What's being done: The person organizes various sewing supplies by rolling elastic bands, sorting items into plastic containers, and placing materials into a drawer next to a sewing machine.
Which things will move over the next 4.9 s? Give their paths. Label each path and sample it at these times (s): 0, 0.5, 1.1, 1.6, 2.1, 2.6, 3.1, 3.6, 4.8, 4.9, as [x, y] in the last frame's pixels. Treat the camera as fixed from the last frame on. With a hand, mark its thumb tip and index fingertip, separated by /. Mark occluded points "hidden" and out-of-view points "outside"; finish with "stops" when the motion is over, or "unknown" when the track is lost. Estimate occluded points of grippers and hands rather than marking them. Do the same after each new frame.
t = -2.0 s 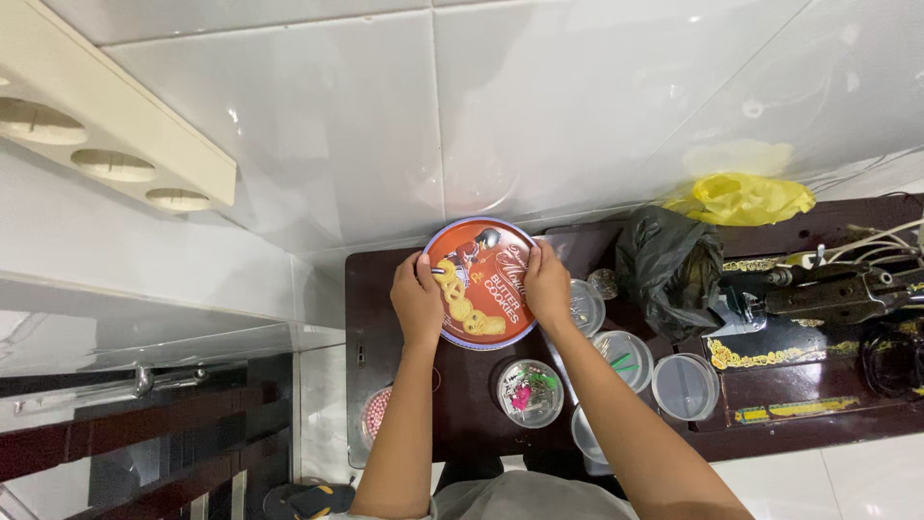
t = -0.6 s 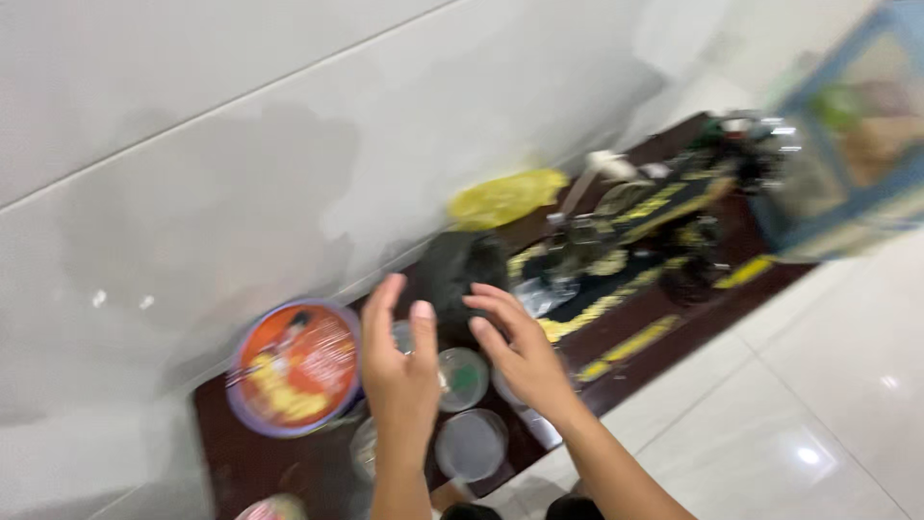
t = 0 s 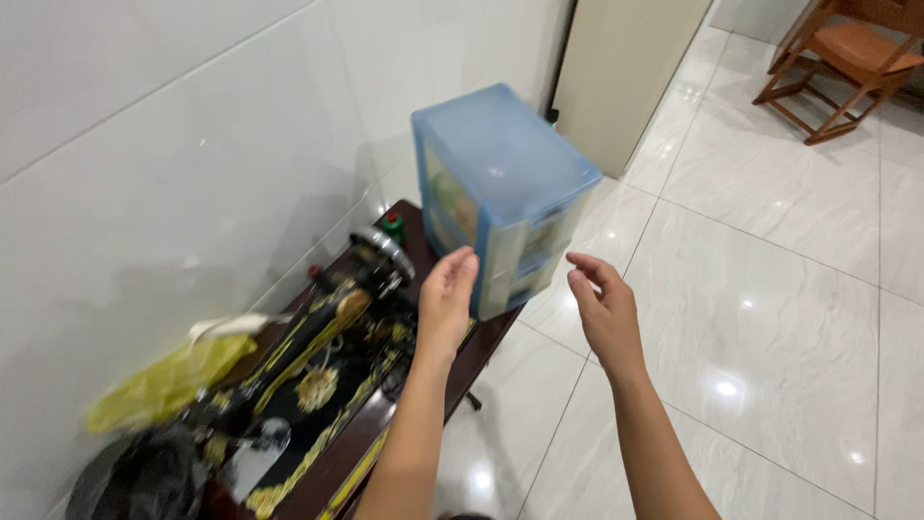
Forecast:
blue plastic drawer unit: [498, 195] [513, 190] [550, 119] [517, 198] [481, 215] [474, 210] [477, 214] [477, 214] hidden hidden
left hand: [471, 259]/[473, 250] [492, 194]/[486, 222] [531, 132]/[522, 147] [521, 223]/[527, 240] [498, 241]/[499, 257] [490, 238]/[489, 253] [500, 234]/[487, 254] [523, 337]/[517, 344] outside outside
right hand: [574, 271]/[570, 256] [577, 166]/[572, 177] [601, 113]/[598, 124] [546, 188]/[544, 193] [512, 207]/[503, 208] [507, 209]/[499, 212] [502, 226]/[492, 224] [501, 266]/[485, 269] outside outside

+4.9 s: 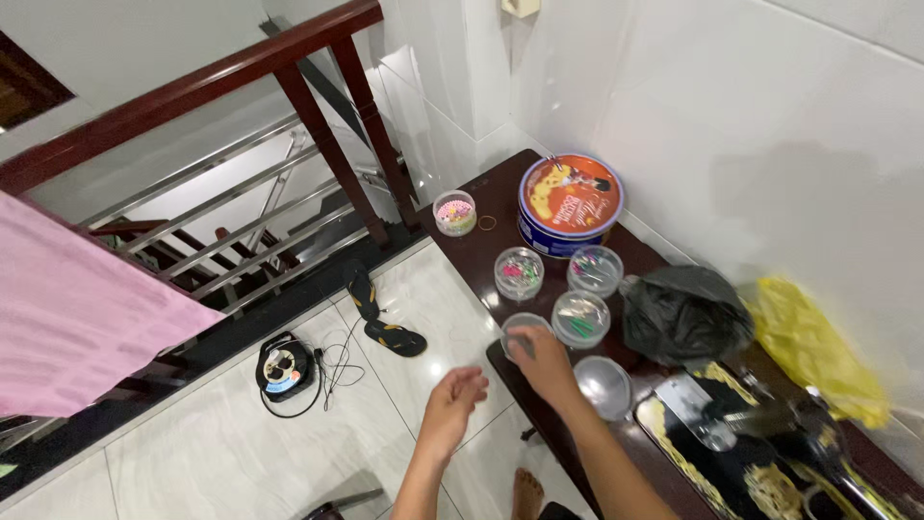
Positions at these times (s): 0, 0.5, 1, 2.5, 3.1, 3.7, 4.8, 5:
round clear container of colorful beads: [455, 212] [455, 212] [467, 232] [477, 231] [512, 242] [537, 256] [528, 253] [524, 251]
round clear container of colored-head pins: [595, 270] [595, 270] [595, 270] [595, 270] [601, 276] [554, 223] [544, 230] [541, 230]
left hand: [475, 378]/[479, 370] [444, 234]/[441, 235] [456, 239]/[444, 245] [461, 213]/[504, 235] [503, 219]/[535, 236] [545, 233]/[576, 259] [541, 225]/[573, 255] [541, 222]/[572, 251]
right hand: [512, 340]/[512, 329] [504, 269]/[535, 237] [507, 293]/[549, 265] [508, 305]/[563, 273] [580, 292]/[631, 267] [532, 252]/[576, 203] [515, 250]/[550, 197] [513, 242]/[559, 193]

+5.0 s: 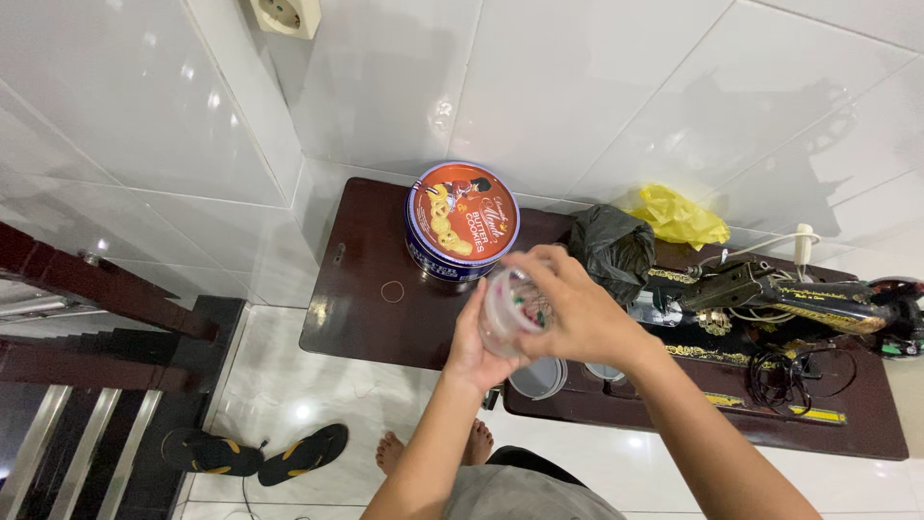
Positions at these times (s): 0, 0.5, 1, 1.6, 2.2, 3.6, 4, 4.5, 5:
round clear container of colorful beads: [500, 326] [482, 318] [466, 328] [424, 325] hidden hidden hidden hidden hidden
round clear container of colored-head pins: [520, 305] [502, 297] [481, 306] [427, 319] stops
tiny clear cup of pins: [563, 253] [563, 253] [563, 253] [563, 253] [544, 267] [567, 326] stops
left hand: [478, 278]/[525, 279] [450, 281]/[503, 275] [435, 288]/[487, 282] [393, 316]/[401, 313] [476, 316]/[475, 304] [533, 321]/[536, 302] [535, 320]/[539, 301] [538, 347]/[524, 359] [509, 393]/[502, 409]
right hand: [516, 347]/[508, 256] [496, 335]/[506, 261] [465, 347]/[462, 283] [419, 355]/[420, 285] [541, 281]/[543, 257] [552, 348]/[555, 324] [555, 344]/[553, 327] [564, 372]/[566, 373] [550, 392]/[560, 390]

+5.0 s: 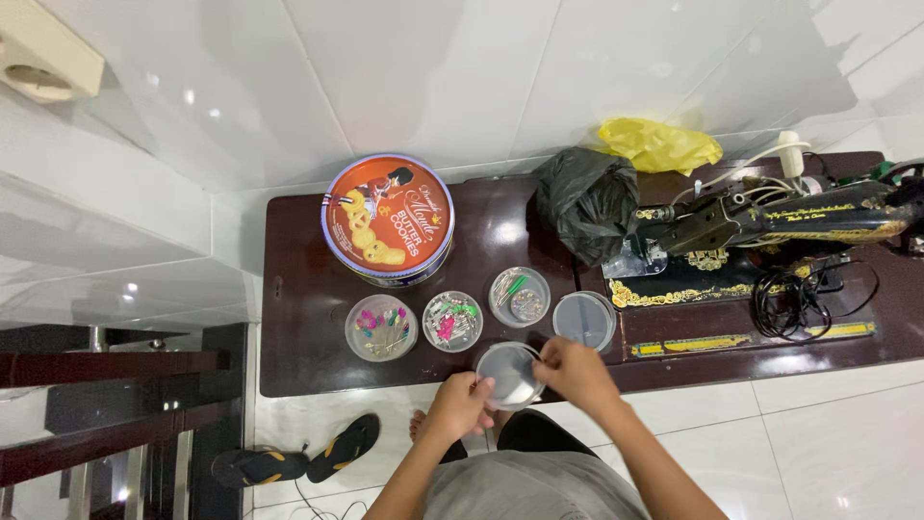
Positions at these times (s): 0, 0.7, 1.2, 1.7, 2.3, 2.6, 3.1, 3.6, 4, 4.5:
round clear container of colored-head pins: [381, 326] [381, 326] [381, 326] [381, 326] [389, 324] [391, 326] [393, 344] [392, 342] [405, 335] [416, 340]
round clear container of pink and green safety pins: [452, 321] [452, 321] [452, 321] [452, 321] [444, 326] [423, 323] [364, 345] [366, 348] [391, 337] [391, 363]
round translucent plastic lid: [508, 374] [483, 358] [497, 350] [509, 359] stops
left hand: [492, 379]/[489, 395] [461, 364]/[460, 344] [423, 382]/[419, 381] [394, 386]/[382, 401] [422, 358]/[355, 312] [424, 349]/[369, 306] [428, 370]/[387, 298] [435, 369]/[392, 297] [444, 358]/[389, 291] [450, 365]/[399, 293]
right hand: [536, 368]/[547, 362] [480, 390]/[469, 338] [479, 385]/[487, 332] [504, 308]/[531, 269] [454, 359]/[434, 286] [445, 354]/[421, 276] [416, 368]/[360, 288] [415, 376]/[364, 297] [422, 385]/[397, 254] [440, 385]/[376, 318]

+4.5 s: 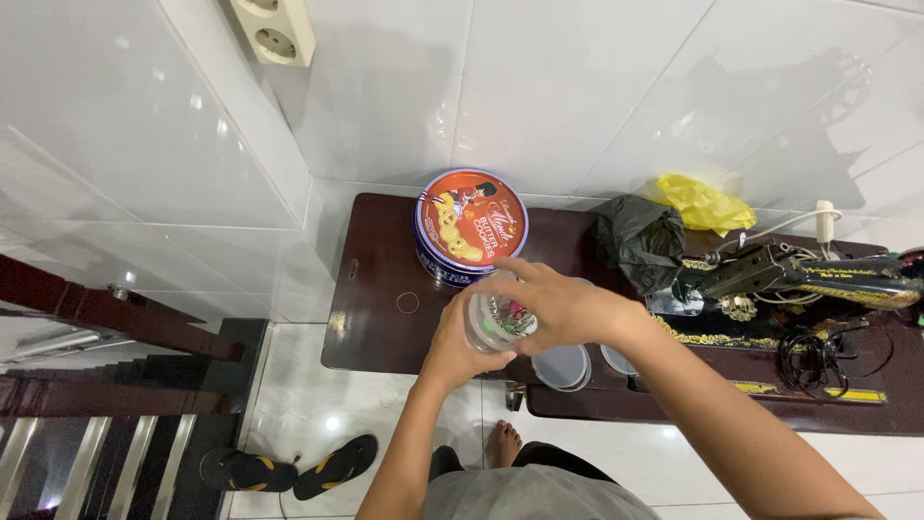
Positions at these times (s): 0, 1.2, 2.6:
round clear container of silver and green pins: [572, 305] [572, 305] [527, 280]
left hand: [510, 355]/[473, 283] [513, 347]/[473, 299] [523, 352]/[492, 286]
right hand: [518, 356]/[473, 287] [520, 297]/[537, 252] [513, 316]/[516, 237]

